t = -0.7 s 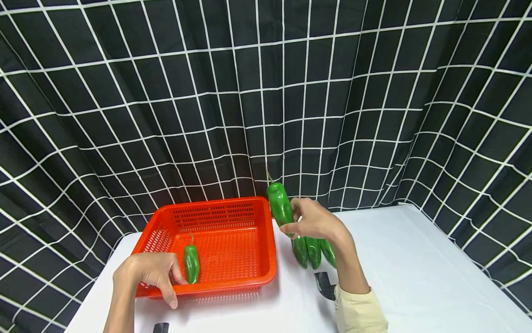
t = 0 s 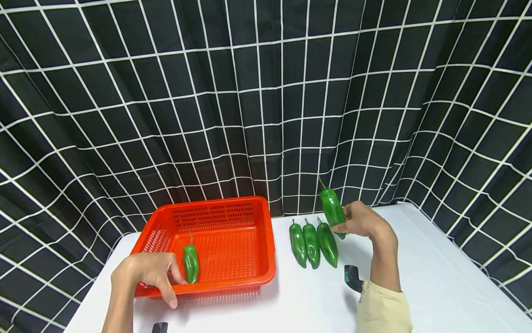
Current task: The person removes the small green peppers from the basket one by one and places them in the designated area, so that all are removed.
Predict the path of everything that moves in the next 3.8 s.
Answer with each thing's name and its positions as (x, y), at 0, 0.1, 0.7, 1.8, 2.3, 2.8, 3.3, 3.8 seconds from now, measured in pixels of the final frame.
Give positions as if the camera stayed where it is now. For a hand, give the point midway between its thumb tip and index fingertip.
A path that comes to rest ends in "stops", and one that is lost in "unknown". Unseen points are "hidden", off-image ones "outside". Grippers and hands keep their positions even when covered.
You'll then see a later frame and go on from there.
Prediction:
small green pepper: (333, 212) (339, 214) (347, 235) (342, 243) stops
right hand: (342, 229) (348, 231) (359, 246) (352, 251) (352, 252) (353, 248) (331, 240) (268, 225)

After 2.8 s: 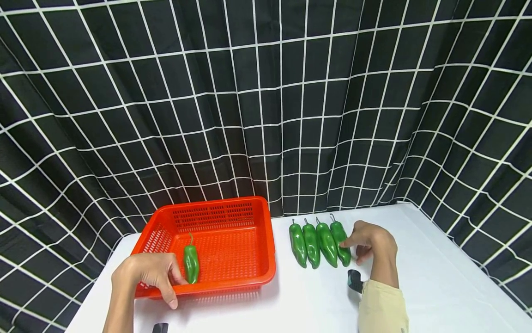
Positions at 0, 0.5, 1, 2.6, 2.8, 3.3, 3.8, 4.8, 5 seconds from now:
small green pepper: (191, 264) (191, 264) (191, 264) hidden (193, 262) (192, 255) (208, 239) (301, 205) (317, 205)
right hand: (353, 248) (331, 240) (268, 225) unknown

